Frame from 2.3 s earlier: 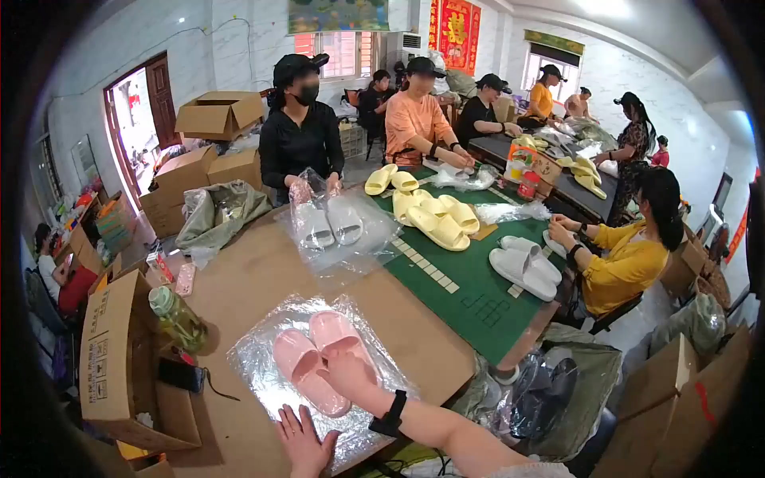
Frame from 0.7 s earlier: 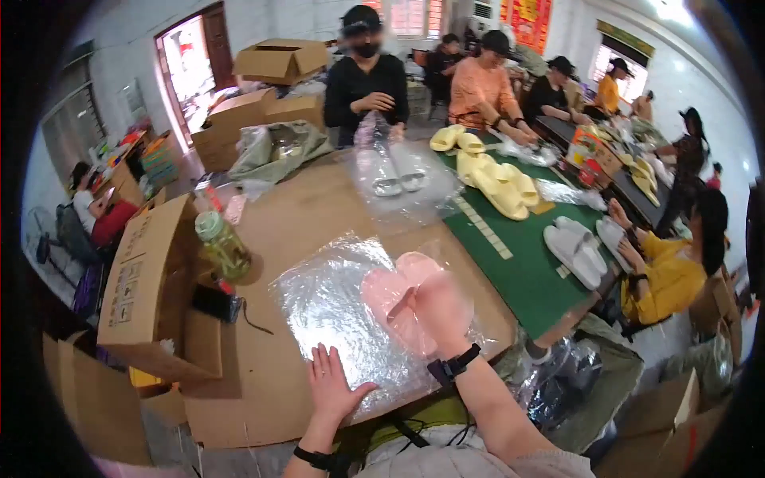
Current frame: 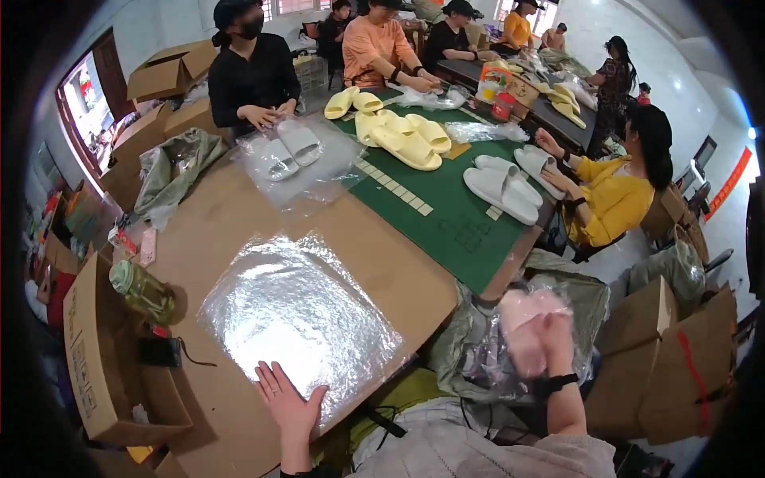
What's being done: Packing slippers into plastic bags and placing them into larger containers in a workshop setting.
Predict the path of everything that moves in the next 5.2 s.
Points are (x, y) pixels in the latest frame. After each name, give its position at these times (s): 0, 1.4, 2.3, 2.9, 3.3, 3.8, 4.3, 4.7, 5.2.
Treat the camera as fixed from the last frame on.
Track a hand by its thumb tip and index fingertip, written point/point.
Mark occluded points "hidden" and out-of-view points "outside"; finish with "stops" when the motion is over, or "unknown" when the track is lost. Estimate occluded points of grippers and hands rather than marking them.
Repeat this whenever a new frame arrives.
pair of pale gray slippers: (503, 189) (496, 191) (441, 249) (310, 315) (327, 286) (301, 325) (358, 236) (354, 246) (359, 243)
right hand: (537, 319)/(544, 322) (502, 205)/(512, 188) (440, 249)/(451, 248) (302, 316)/(308, 306) (319, 287)/(324, 278) (309, 323)/(310, 315) (364, 234)/(370, 229) (367, 260)/(369, 235) (358, 240)/(368, 225)

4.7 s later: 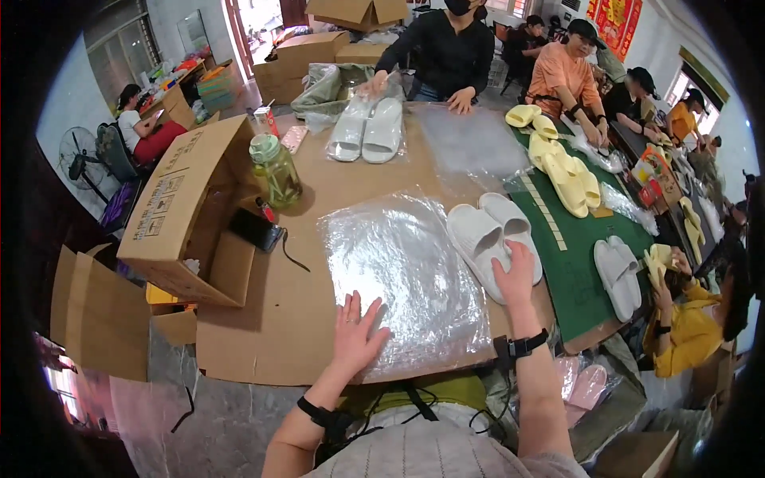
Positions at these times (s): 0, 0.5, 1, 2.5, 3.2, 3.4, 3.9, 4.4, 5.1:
pair of pale gray slippers: (493, 243) (493, 243) (510, 255) (417, 296) (413, 260) (418, 259) (416, 263) (411, 260) (418, 262)
left hand: (387, 330)/(381, 303) (396, 343)/(387, 311) (401, 344)/(403, 329) (419, 352)/(436, 331) (370, 345)/(382, 322) (344, 318)/(342, 301) (362, 328)/(363, 319) (361, 320)/(363, 316) (343, 306)/(350, 305)
right hand: (495, 261)/(508, 241) (494, 240)/(507, 232) (524, 265)/(529, 262) (434, 301)/(439, 299) (402, 276)/(413, 254) (437, 328)/(439, 307) (495, 307)/(494, 305) (479, 317)/(480, 313) (493, 294)/(493, 290)

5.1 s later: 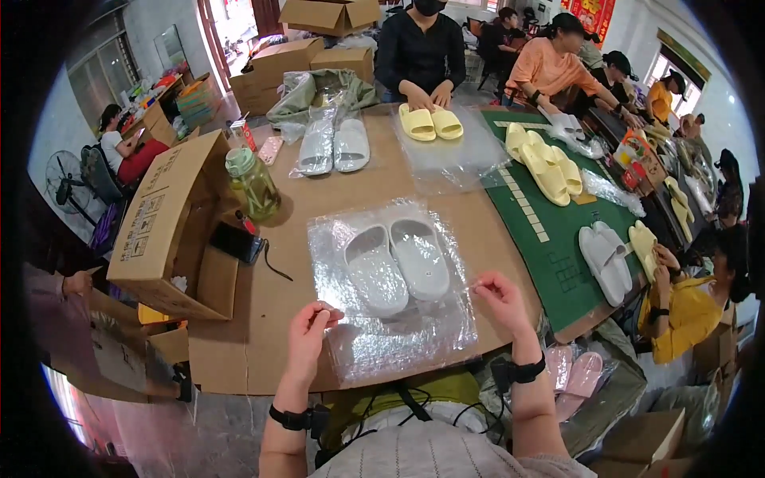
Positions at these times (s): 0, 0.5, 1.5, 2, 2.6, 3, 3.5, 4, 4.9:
clear plastic bag: (392, 289) (390, 288) (385, 283) (385, 281) (391, 278) (390, 273) stops
left hand: (326, 312)/(333, 310) (331, 328)/(322, 316) (375, 334)/(353, 300) unknown
right hand: (477, 289)/(476, 285) (460, 308)/(460, 300) (441, 293)/(441, 287) (425, 293)/(426, 289) (382, 270)/(403, 259) (377, 269)/(398, 259) (375, 271)/(395, 261) (375, 271)/(393, 261) (372, 264)/(394, 257)

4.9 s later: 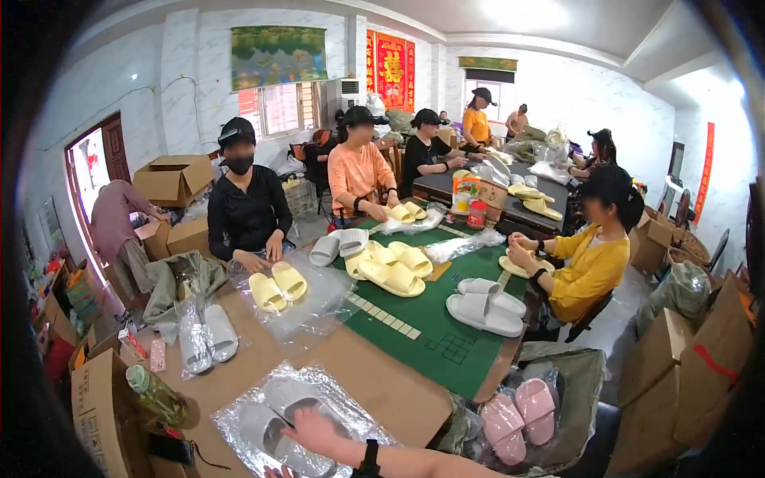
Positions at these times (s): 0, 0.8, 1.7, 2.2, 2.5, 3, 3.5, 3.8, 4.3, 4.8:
pair of pale gray slippers: (293, 425) (292, 424) (499, 390) (542, 393) (539, 387) (547, 387) stops
clear plastic bag: (302, 430) (302, 430) (500, 401) (542, 400) (538, 393) (547, 393) stops
pair of pale gray slippers: (486, 307) (486, 307) (486, 307) (486, 307) (486, 307) (478, 309) (377, 381) (349, 407) (358, 404) (360, 408)
right hand: (285, 432)/(300, 418) (284, 424)/(290, 421) (511, 389)/(519, 391) (553, 392)/(556, 395) (554, 371)/(555, 369) (484, 315)/(488, 299) (399, 380)/(394, 371) (352, 409)/(349, 400) (386, 415)/(377, 398) (411, 403)/(407, 397)

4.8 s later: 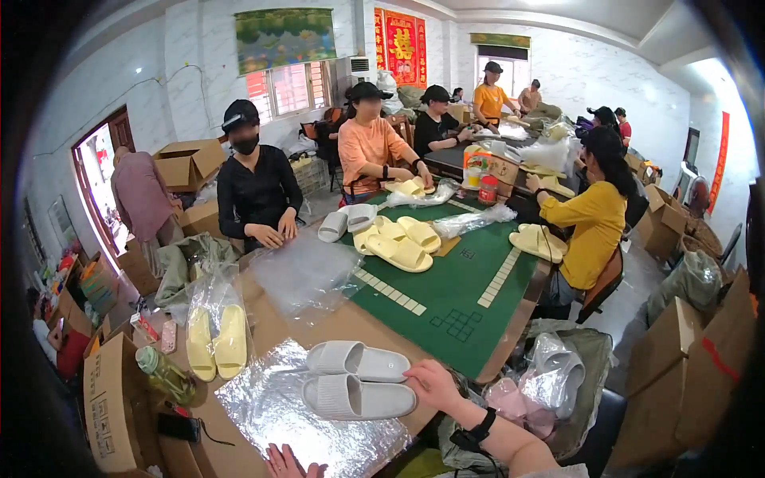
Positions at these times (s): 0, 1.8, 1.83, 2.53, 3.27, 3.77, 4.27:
stack of crinkled clear plastic bags: (546, 154) (474, 334) (473, 334) (261, 393) (277, 446) (264, 449) (265, 442)
left hand: (317, 466)/(284, 447) (460, 405)/(481, 355) (462, 405)/(483, 354) (399, 459)/(323, 404) (257, 425)/(212, 416) (235, 427)/(230, 430) (250, 434)/(242, 432)
right hand: (412, 380)/(407, 374) (510, 323)/(502, 315) (507, 323)/(499, 314) (380, 356)/(368, 353) (370, 363)/(357, 362) (344, 358)/(330, 357) unknown

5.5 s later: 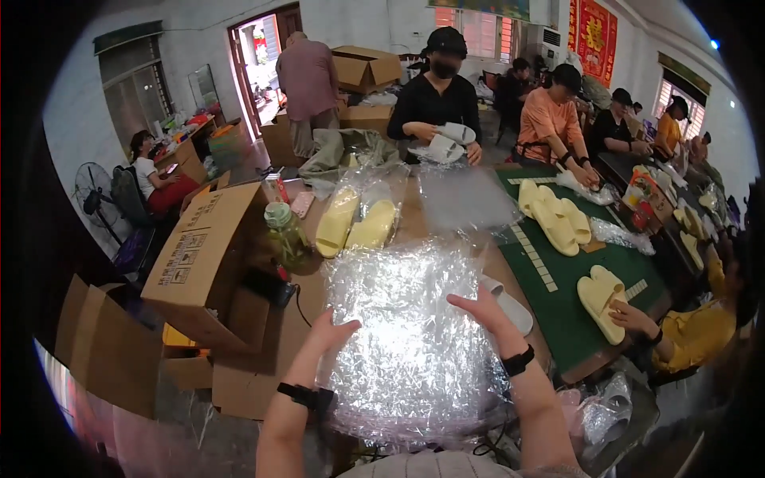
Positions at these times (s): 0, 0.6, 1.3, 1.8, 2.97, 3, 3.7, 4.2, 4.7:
pair of pale gray slippers: (507, 308) (507, 308) (507, 308) (507, 308) (507, 308) (507, 308) (507, 308) (507, 308) (488, 301)
stack of crinkled clear plastic bags: (410, 337) (370, 319) (405, 341) (402, 341) (422, 317) (423, 317) (410, 323) (403, 322) (403, 324)
left hand: (357, 323)/(336, 310) (292, 334)/(293, 320) (329, 311)/(315, 316) (330, 324)/(309, 317) (360, 296)/(335, 290) (360, 296)/(335, 290) (316, 340)/(326, 361) (354, 346)/(320, 319) (347, 332)/(322, 323)
right hand: (453, 298)/(461, 280) (442, 308)/(419, 296) (449, 298)/(460, 289) (448, 296)/(479, 275) (474, 294)/(495, 282) (473, 293)/(496, 281) (461, 297)/(455, 277) (459, 278)/(468, 260) (495, 321)/(491, 304)

